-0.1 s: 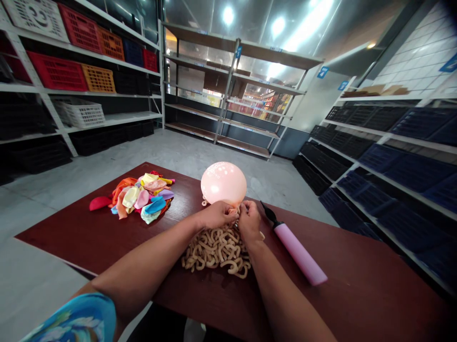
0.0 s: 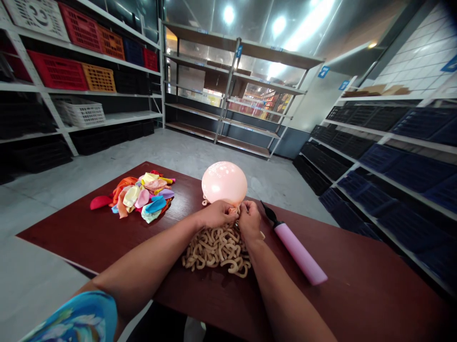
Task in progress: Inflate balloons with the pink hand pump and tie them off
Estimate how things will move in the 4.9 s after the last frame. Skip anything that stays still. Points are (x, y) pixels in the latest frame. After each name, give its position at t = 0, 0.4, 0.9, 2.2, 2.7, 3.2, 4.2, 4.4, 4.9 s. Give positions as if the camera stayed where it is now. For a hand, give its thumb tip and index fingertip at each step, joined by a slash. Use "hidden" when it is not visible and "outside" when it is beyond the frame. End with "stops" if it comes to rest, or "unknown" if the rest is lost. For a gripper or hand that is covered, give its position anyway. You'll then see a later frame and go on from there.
pale pink balloon: (224, 183) (227, 182) (234, 173) hidden hidden hidden hidden hidden hidden
peach printed balloon: hidden hidden hidden (151, 186) (165, 184) (210, 182) (226, 192) (213, 186) (195, 184)
pink hand pump: (296, 248) (296, 248) (296, 248) (296, 248) (296, 248) (296, 248) (296, 248) (296, 248) (286, 235)
beige tie cord: (238, 214) (232, 204) (239, 205) hidden hidden hidden hidden hidden hidden
left hand: (239, 217)/(230, 221) (232, 206)/(230, 210) (235, 210)/(226, 208) unknown
right hand: (242, 204)/(242, 205) (236, 201)/(234, 206) (245, 199)/(243, 203) (158, 192)/(153, 192) (168, 183)/(169, 181) (218, 175)/(220, 169) (236, 187)/(234, 181) (240, 190)/(241, 185) (278, 241)/(291, 233)

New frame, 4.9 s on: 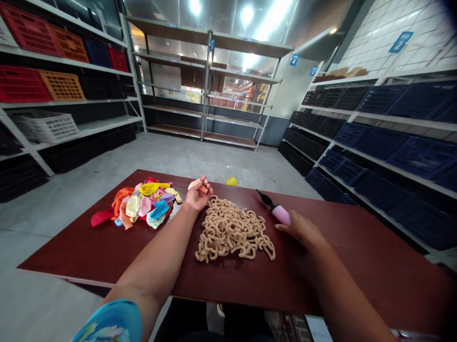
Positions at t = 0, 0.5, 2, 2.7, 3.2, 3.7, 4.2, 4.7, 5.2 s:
peach printed balloon: (194, 184) (186, 187) (197, 186) (179, 189) (163, 181) (159, 178) (163, 179) (158, 178) (168, 179)
pink hand pump: (283, 216) (241, 198) (236, 202) (231, 201) (237, 200) (232, 200) (236, 202) (238, 200) (233, 200)
left hand: (204, 182)/(204, 177) (198, 183)/(194, 180) (202, 179)/(208, 181) (183, 172)/(189, 186) (179, 172)/(184, 185) (178, 170)/(184, 184) (184, 172)/(187, 186) (181, 170)/(184, 185) (191, 174)/(193, 188)
right hand: (277, 223)/(286, 214) (245, 208)/(243, 195) (237, 210)/(237, 196) (236, 208)/(241, 201) (246, 207)/(248, 199) (239, 207)/(242, 201) (243, 209)/(245, 202) (247, 206)/(248, 199) (241, 208)/(243, 200)

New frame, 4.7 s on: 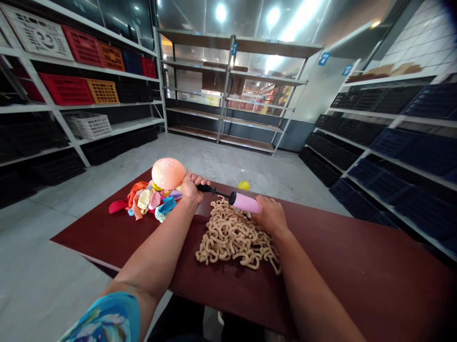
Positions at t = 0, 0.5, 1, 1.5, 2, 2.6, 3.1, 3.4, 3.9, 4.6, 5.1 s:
peach printed balloon: (169, 174) (177, 176) (162, 174) (182, 176) (169, 177) (176, 175) (172, 177) (178, 175) (165, 174) (165, 172) (175, 175)
pink hand pump: (246, 203) (239, 203) (250, 203) (243, 202) (257, 203) (244, 201) (248, 202) (242, 202) (253, 203) (251, 202) (243, 202)
left hand: (190, 168)/(192, 183) (200, 173)/(201, 187) (187, 168)/(189, 182) (205, 173)/(208, 189) (195, 173)/(196, 185) (201, 172)/(204, 186) (199, 173)/(201, 186) (205, 173)/(207, 188) (194, 171)/(195, 184) (196, 170)/(197, 182) (204, 173)/(205, 188)
right hand: (255, 211)/(257, 204) (249, 212)/(252, 204) (258, 212)/(260, 203) (251, 210)/(253, 202) (265, 208)/(266, 201) (255, 208)/(256, 200) (258, 209)/(259, 201) (252, 209)/(253, 201) (261, 210)/(263, 202) (259, 210)/(260, 202) (254, 212)/(255, 202)

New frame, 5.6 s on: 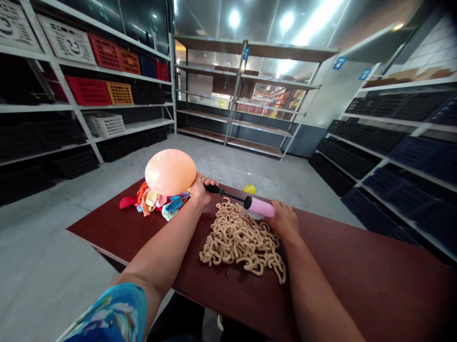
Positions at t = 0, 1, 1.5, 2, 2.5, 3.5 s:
peach printed balloon: (171, 172) (169, 169) (182, 170) (171, 169) (178, 168) (184, 171)
pink hand pump: (260, 207) (259, 208) (247, 206) (257, 208) (247, 206) (252, 206)
left hand: (200, 171)/(202, 183) (200, 171)/(200, 182) (212, 173)/(211, 186) (204, 172)/(203, 183) (209, 172)/(209, 185) (217, 176)/(217, 189)
right hand: (268, 216)/(270, 207) (268, 217)/(270, 208) (255, 216)/(258, 208) (265, 218)/(267, 209) (256, 216)/(258, 208) (261, 216)/(261, 208)

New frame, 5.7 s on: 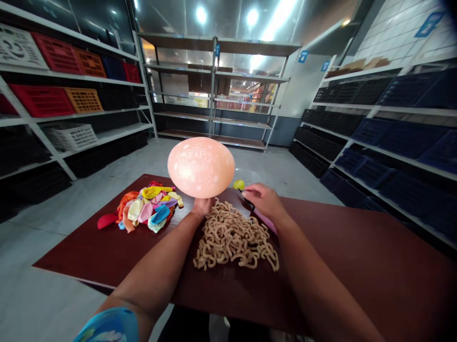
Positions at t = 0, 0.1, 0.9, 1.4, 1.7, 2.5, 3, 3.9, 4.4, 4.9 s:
peach printed balloon: hidden (203, 166) (227, 167) (247, 164) (248, 163) (215, 162) (207, 163) (228, 166) (225, 161) (253, 179)
beige tie cord: hidden hidden hidden hidden hidden (224, 223) (230, 198) (228, 196) (233, 193) (222, 195)
right hand: (244, 194)/(244, 190) (231, 195)/(232, 189) (220, 200)/(219, 184) (229, 187)/(225, 186) (225, 188)/(223, 186) (228, 227)/(223, 228) (235, 193)/(236, 193) (228, 196)/(228, 199) (238, 181)/(231, 184) (228, 195)/(213, 189)

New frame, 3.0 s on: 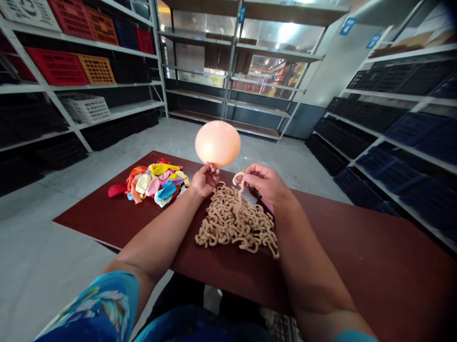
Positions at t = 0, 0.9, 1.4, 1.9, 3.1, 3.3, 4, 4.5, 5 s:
peach printed balloon: (218, 143) (240, 148) (239, 142) (269, 162) (257, 149) (255, 150) (235, 156) stops
beige tie cord: (239, 181) (237, 180) (244, 176) (232, 176) (230, 182) stops
left hand: (211, 163)/(211, 167) (221, 164)/(221, 171) (223, 166)/(225, 172) unknown
right hand: (245, 177)/(246, 178) (236, 180)/(237, 183) (252, 163)/(243, 167) (239, 177)/(223, 170) (231, 178)/(229, 178) (234, 173)/(231, 175) (232, 177)/(233, 181) (230, 179)/(228, 179) (231, 175)/(232, 177)

